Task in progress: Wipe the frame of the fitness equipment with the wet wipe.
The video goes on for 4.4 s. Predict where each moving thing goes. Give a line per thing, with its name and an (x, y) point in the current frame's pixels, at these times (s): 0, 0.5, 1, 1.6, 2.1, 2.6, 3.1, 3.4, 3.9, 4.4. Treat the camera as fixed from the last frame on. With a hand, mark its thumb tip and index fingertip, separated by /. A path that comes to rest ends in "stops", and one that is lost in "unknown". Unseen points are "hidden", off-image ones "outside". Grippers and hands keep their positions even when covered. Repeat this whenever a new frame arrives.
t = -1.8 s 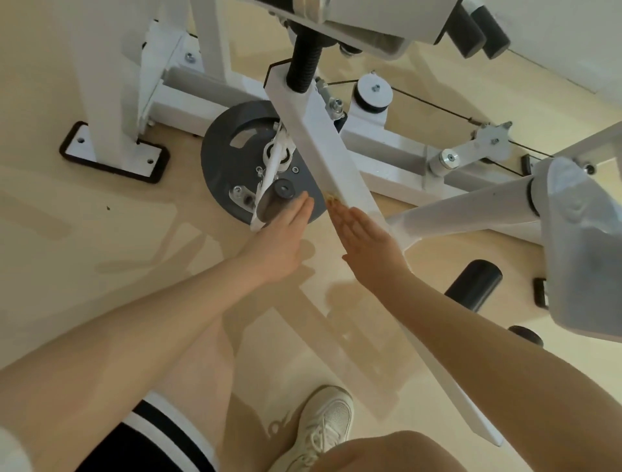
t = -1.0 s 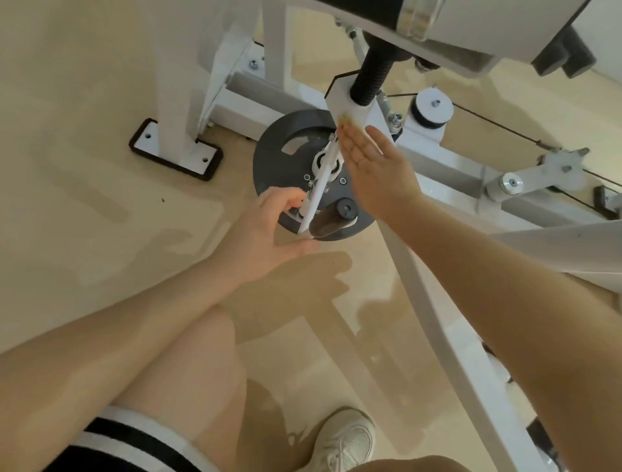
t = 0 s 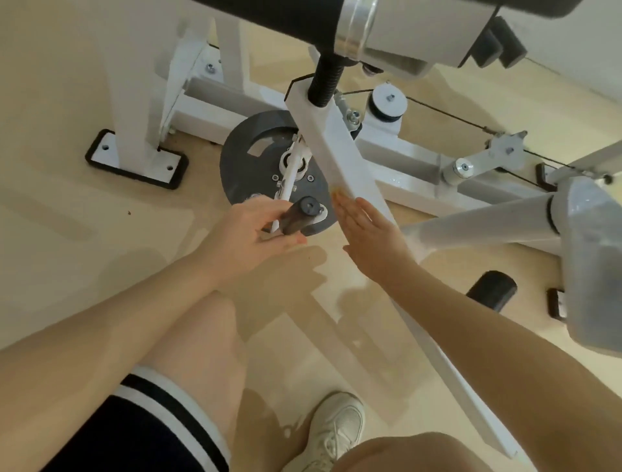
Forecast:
wet wipe: (337, 193) (392, 286) (440, 375) (452, 381) (482, 397) (473, 298) (482, 304) (522, 289) (506, 320) (471, 323)
left hand: (305, 232)/(303, 230) (312, 308)/(310, 312) (405, 337)/(446, 315) (428, 360)/(463, 327) (439, 365)/(460, 328) (462, 318)/(448, 297) (476, 345)/(466, 309) (487, 336)/(479, 306) (492, 327)/(481, 307) (483, 327)/(471, 293)
right hand: (340, 241)/(331, 199) (404, 327)/(386, 295) (453, 425)/(437, 393) (472, 416)/(451, 390) (497, 430)/(495, 426) (466, 330)/(464, 314) (470, 340)/(471, 314) (494, 300)/(517, 283) (505, 319)/(483, 312) (472, 318)/(467, 310)

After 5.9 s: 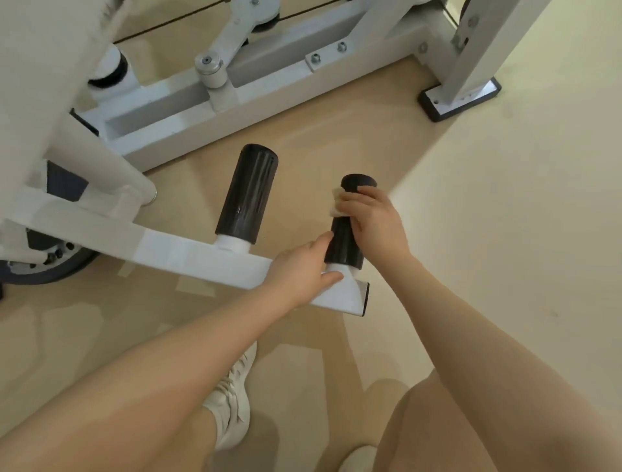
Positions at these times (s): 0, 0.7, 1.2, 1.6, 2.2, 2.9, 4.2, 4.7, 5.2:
wet wipe: (338, 202) (373, 198) (374, 215) (386, 187) (328, 203) (379, 178) (102, 177) outside hidden
left hand: (342, 268)/(333, 225) (343, 266)/(333, 228) (342, 263)/(332, 222) (342, 263)/(331, 223) (341, 263)/(307, 201) (342, 259)/(331, 225) (101, 266)/(99, 221) outside unknown
right hand: (354, 208)/(337, 204) (372, 206)/(369, 226) (365, 220)/(355, 217) (384, 190)/(376, 179) (340, 193)/(328, 198) (379, 186)/(369, 179) (112, 201)/(83, 178) outside unknown

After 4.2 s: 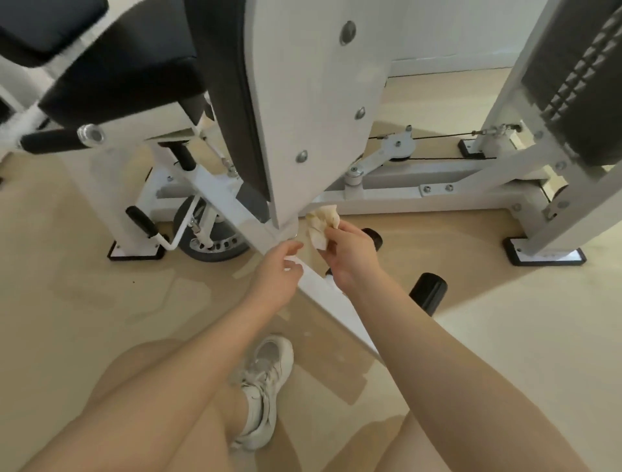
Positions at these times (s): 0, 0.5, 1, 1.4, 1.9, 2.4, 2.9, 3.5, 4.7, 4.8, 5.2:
wet wipe: (322, 225) (302, 198) (292, 2) outside (329, 29) (363, 65) (383, 87) (346, 126) outside outside outside
black thigh pad with white backing: (296, 88) (296, 88) (323, 44) (324, 29) (337, 11) (330, 68) (300, 132) (283, 146) (324, 100) (321, 104) (283, 115)
left hand: (295, 261)/(301, 241) (258, 190)/(268, 176) outside outside outside outside outside outside outside outside outside
right hand: (321, 236)/(313, 222) (299, 198)/(295, 191) outside outside outside outside (396, 67)/(370, 113) (366, 98)/(335, 142) outside outside outside

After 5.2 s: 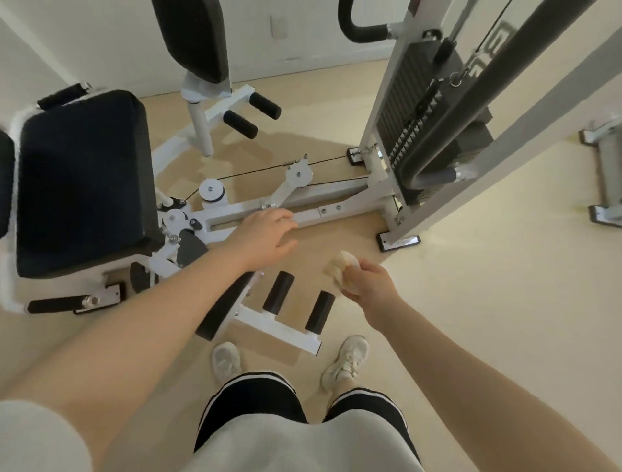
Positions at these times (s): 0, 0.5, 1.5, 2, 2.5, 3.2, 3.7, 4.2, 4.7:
wet wipe: (341, 269) (363, 221) (304, 175) (297, 195) (249, 216) (213, 231) (200, 231) (203, 233) (176, 230)
left hand: (297, 237)/(301, 217) (314, 221)/(315, 206) (272, 169)/(271, 170) (262, 206)/(256, 205) (238, 230)/(225, 231) (219, 242)/(209, 237) (211, 245)/(198, 240) (207, 245)/(197, 240) (203, 244)/(190, 247)
right hand: (345, 270)/(339, 260) (353, 220)/(355, 217) (308, 171)/(307, 174) (298, 192)/(303, 195) (251, 216)/(251, 215) (216, 228)/(214, 230) (209, 242)/(197, 236) (213, 239)/(199, 236) (189, 230)/(181, 231)

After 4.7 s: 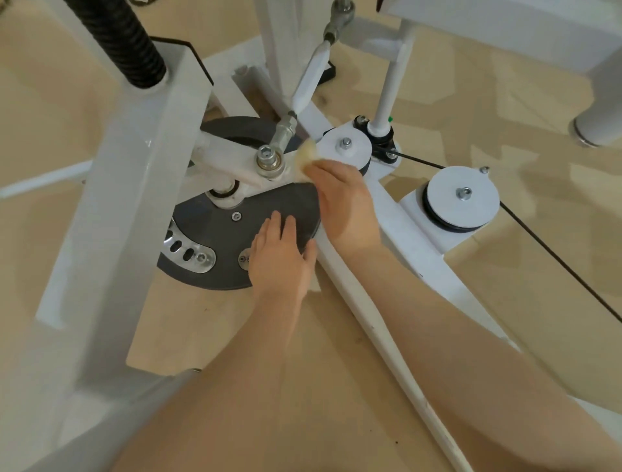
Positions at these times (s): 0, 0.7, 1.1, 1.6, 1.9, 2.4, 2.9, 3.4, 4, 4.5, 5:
wet wipe: (306, 156) (302, 166) (324, 167) (369, 199) (324, 241) (331, 228) (354, 257) (386, 311) (385, 328) (394, 313) (411, 350)
left hand: (303, 237)/(285, 212) (303, 233)/(287, 209) (304, 235)/(286, 210) (304, 235)/(287, 208) (304, 235)/(287, 208) (304, 236)/(287, 209) (305, 238)/(287, 210) (325, 291)/(339, 253) (313, 286)/(336, 251) (311, 291)/(339, 254) (352, 332)/(397, 298)
right hand: (321, 186)/(309, 169) (337, 183)/(317, 185) (359, 176)/(331, 167) (385, 220)/(370, 208) (327, 262)/(311, 240) (309, 255)/(317, 226) (333, 286)/(341, 249) (366, 350)/(378, 316) (377, 350)/(369, 324) (384, 372)/(395, 330) (414, 382)/(407, 341)

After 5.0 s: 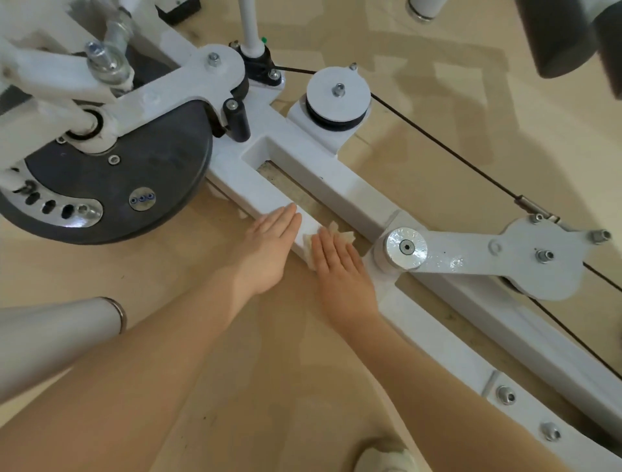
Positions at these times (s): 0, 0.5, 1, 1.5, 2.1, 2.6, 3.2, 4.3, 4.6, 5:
wet wipe: (326, 243) (382, 296) (392, 297) (321, 226) (305, 211) (273, 201) (330, 245) (414, 331) (423, 346) (438, 361)
left hand: (268, 242)/(300, 200) (302, 269)/(341, 239) (294, 263)/(337, 235) (263, 223)/(286, 188) (233, 221)/(245, 180) (215, 201)/(217, 158) (239, 211)/(241, 174) (348, 324)/(376, 294) (357, 323)/(372, 299) (355, 313)/(388, 285)
right hand: (332, 267)/(323, 239) (387, 326)/(377, 285) (377, 318)/(385, 289) (307, 256)/(317, 216) (292, 243)/(290, 212) (272, 230)/(262, 214) (330, 266)/(320, 247) (397, 358)/(419, 321) (412, 372)/(433, 339) (428, 374)/(445, 356)

